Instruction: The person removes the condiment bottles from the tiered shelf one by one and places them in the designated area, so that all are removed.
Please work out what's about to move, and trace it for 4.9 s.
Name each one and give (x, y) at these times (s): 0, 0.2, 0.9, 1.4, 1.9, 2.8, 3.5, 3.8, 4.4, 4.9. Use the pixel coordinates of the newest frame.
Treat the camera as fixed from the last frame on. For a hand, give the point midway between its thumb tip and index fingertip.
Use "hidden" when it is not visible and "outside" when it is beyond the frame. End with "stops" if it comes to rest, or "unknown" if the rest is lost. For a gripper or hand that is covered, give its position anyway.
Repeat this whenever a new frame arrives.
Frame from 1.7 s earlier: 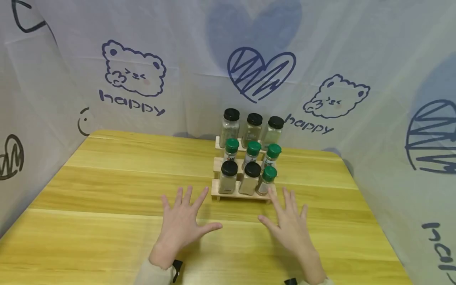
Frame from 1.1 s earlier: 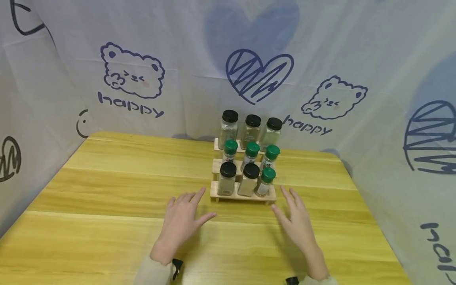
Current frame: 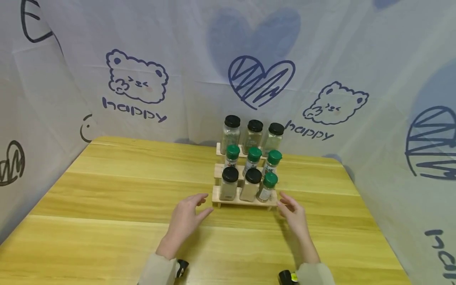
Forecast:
black-capped jar of gray-brown spice: (229, 184) (229, 184) (229, 184) (229, 184) (229, 184) (229, 184) (228, 185) (222, 183) (208, 177) (202, 170)
left hand: (210, 199) (210, 198) (213, 192) (217, 182) (223, 172) (228, 174) (229, 175) (223, 173) (208, 168) (202, 161)

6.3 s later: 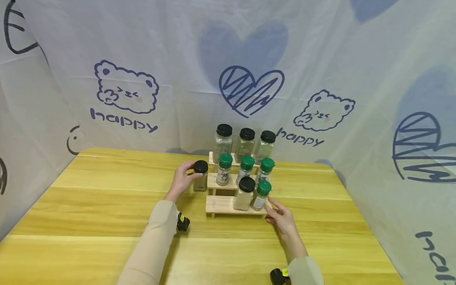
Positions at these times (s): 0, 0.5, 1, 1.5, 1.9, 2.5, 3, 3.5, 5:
left hand: (201, 167) (201, 167) (200, 167) (196, 172) (196, 174) (207, 176) (227, 185) (238, 182) (247, 183)

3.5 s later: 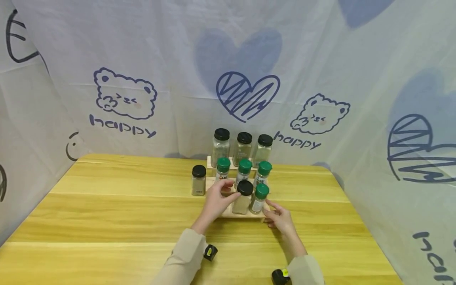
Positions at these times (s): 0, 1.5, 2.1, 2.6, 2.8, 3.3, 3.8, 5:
black-capped jar of beige spice: (242, 197) (242, 198) (235, 198) (223, 197) (218, 196) (200, 194) (191, 193) (182, 181)
left hand: (236, 185) (245, 186) (237, 186) (225, 184) (219, 182) (201, 179) (191, 179) (184, 170)

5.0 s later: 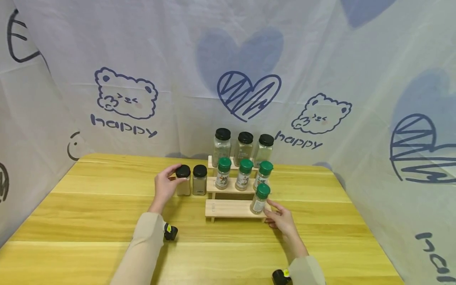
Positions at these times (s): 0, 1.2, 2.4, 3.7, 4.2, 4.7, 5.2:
left hand: (185, 169) (184, 168) (197, 176) (247, 186) (258, 185) (264, 188) (266, 189)

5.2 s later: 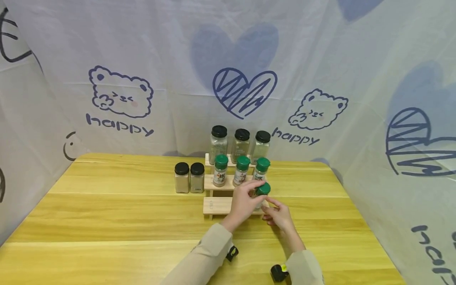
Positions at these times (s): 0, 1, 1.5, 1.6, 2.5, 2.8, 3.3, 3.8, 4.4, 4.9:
green-capped bottle with white label: (260, 197) (240, 192) (224, 189) (219, 188) (189, 186) (177, 185) (167, 180) stops
left hand: (263, 186) (241, 182) (225, 178) (220, 176) (190, 176) (179, 175) (170, 172) stops

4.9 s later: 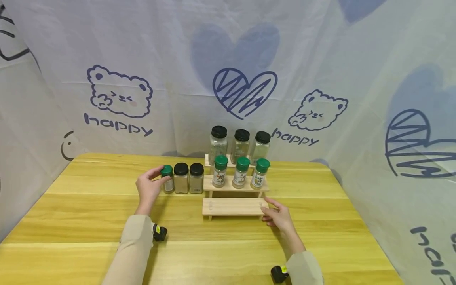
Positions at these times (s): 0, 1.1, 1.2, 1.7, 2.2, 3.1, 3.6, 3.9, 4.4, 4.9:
left hand: (168, 170) (173, 169) (176, 170) (194, 170) (209, 167) (219, 160) (222, 160) (223, 160) (222, 161) (215, 162)

